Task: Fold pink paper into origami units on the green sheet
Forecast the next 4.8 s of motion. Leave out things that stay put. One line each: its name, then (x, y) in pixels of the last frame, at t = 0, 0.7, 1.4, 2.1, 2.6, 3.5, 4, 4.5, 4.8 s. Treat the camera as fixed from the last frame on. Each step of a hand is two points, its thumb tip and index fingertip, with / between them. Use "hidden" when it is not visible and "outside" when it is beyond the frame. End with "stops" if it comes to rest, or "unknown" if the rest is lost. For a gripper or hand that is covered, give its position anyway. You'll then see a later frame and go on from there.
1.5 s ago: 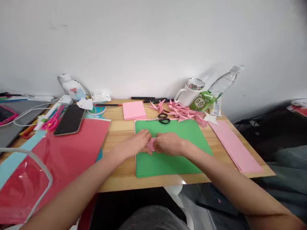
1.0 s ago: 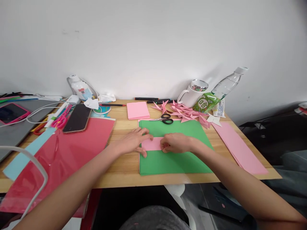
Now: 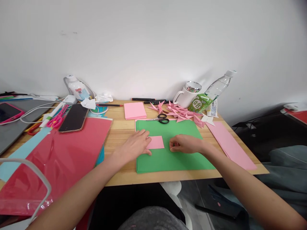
pink square origami paper: (154, 142) (148, 122) (151, 133) (152, 137) (154, 137) (153, 137) (153, 134) stops
left hand: (152, 155)/(146, 146) (140, 126)/(143, 127) (149, 123)/(148, 129) (151, 126)/(148, 130) (151, 125)/(151, 128) (151, 125)/(150, 130) (155, 128)/(154, 135) (154, 134)/(151, 134) (149, 135)/(150, 130)
right hand: (173, 150)/(174, 152) (163, 132)/(159, 129) (152, 128)/(152, 132) (154, 126)/(158, 132) (154, 126)/(161, 133) (154, 125)/(159, 132) (156, 122)/(160, 130) (157, 123)/(159, 127) (161, 134)/(163, 137)

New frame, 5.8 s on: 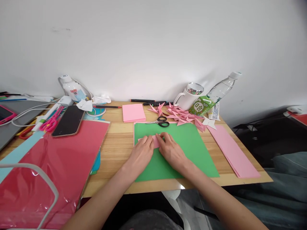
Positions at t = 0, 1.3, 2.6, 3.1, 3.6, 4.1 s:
pink square origami paper: (153, 141) (150, 145) (151, 134) (155, 130) (153, 135) (154, 133)
left hand: (147, 148)/(153, 141) (144, 152)/(143, 144) (148, 139)/(146, 144) (153, 131)/(141, 139) (146, 132)/(149, 129) (154, 147)/(157, 128)
right hand: (162, 143)/(154, 136) (159, 144)/(152, 139) (160, 135)/(155, 127) (155, 132)/(150, 129) (157, 131)/(154, 129) (157, 128)/(156, 118)

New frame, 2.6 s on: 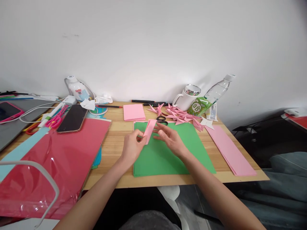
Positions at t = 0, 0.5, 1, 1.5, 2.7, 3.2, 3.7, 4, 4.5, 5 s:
pink square origami paper: (150, 131) (153, 127) (151, 132) (153, 131) (150, 137) (150, 138) (150, 137) (150, 137) (148, 134) (148, 134)
left hand: (147, 136)/(145, 140) (152, 128)/(140, 136) (146, 129)/(148, 127) (153, 142)/(155, 126) (152, 132)/(150, 128) (152, 134)/(149, 129) (154, 136)/(153, 133) (154, 136)/(153, 134) (152, 133)/(153, 130) (152, 133)/(152, 130)
right hand: (158, 131)/(154, 125) (153, 129)/(149, 127) (156, 128)/(153, 127) (156, 126)/(155, 117) (152, 129)/(154, 128) (152, 128)/(154, 128) (152, 129)/(155, 129) (152, 129)/(156, 130) (153, 127)/(153, 129) (153, 128)/(153, 130)

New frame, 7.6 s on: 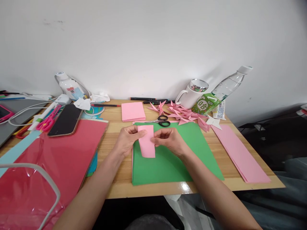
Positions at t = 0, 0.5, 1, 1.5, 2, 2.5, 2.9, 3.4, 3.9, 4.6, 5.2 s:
pink square origami paper: (147, 141) (149, 135) (150, 133) (150, 133) (149, 133) (149, 133) (149, 134) (149, 134) (148, 135) (151, 146) (149, 159)
left hand: (149, 132)/(144, 133) (153, 139)/(151, 136) (155, 140)/(152, 139) (153, 140)/(151, 139) (155, 142)/(152, 138) (154, 142)/(152, 137) (152, 134)/(149, 138) (150, 133)/(147, 140) (150, 133)/(146, 139) (154, 142)/(137, 147) (153, 155)/(140, 154)
right hand: (150, 142)/(152, 139) (152, 136)/(156, 134) (154, 133)/(157, 132) (153, 134)/(157, 132) (153, 134)/(157, 132) (153, 134)/(157, 132) (152, 137)/(155, 131) (153, 135)/(155, 130) (152, 135)/(154, 133) (154, 137)/(153, 127) (153, 149)/(151, 149)

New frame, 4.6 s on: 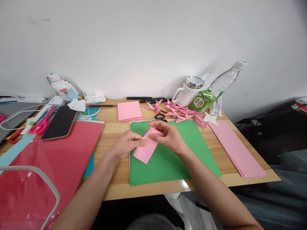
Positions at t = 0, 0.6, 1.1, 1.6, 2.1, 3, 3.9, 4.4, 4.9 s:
pink square origami paper: (147, 146) (146, 159) (147, 156) (148, 149) (154, 140) (149, 134) (149, 151) (141, 151) (147, 160)
left hand: (150, 142)/(134, 148) (150, 155)/(136, 154) (151, 154)/(133, 152) (145, 141)/(137, 144) (144, 141)/(144, 148) (144, 131)/(145, 129) (150, 158)/(147, 139) (141, 152)/(143, 146) (138, 158)/(143, 161)
right hand: (150, 137)/(148, 127) (150, 149)/(148, 149) (151, 143)/(148, 136) (148, 140)/(150, 141) (157, 131)/(158, 132) (158, 134)/(157, 123) (149, 159)/(151, 130) (153, 154)/(152, 151) (161, 154)/(159, 157)

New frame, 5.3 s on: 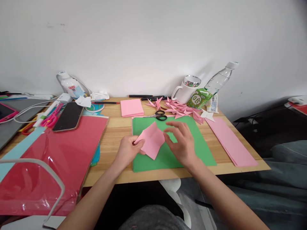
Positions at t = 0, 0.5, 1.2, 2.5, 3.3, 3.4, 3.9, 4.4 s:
left hand: (147, 140)/(140, 150) (143, 144)/(140, 129) (140, 165)/(146, 155) (159, 187)/(153, 163) (159, 185)/(155, 161) (159, 185)/(155, 161) (161, 184)/(157, 161) (163, 182)/(154, 157)
right hand: (166, 135)/(165, 132) (156, 159)/(153, 161) (152, 149)/(155, 152) (152, 148)/(155, 151) (151, 148)/(154, 151) (152, 148)/(155, 151) (151, 148)/(154, 149) (152, 148)/(152, 148)

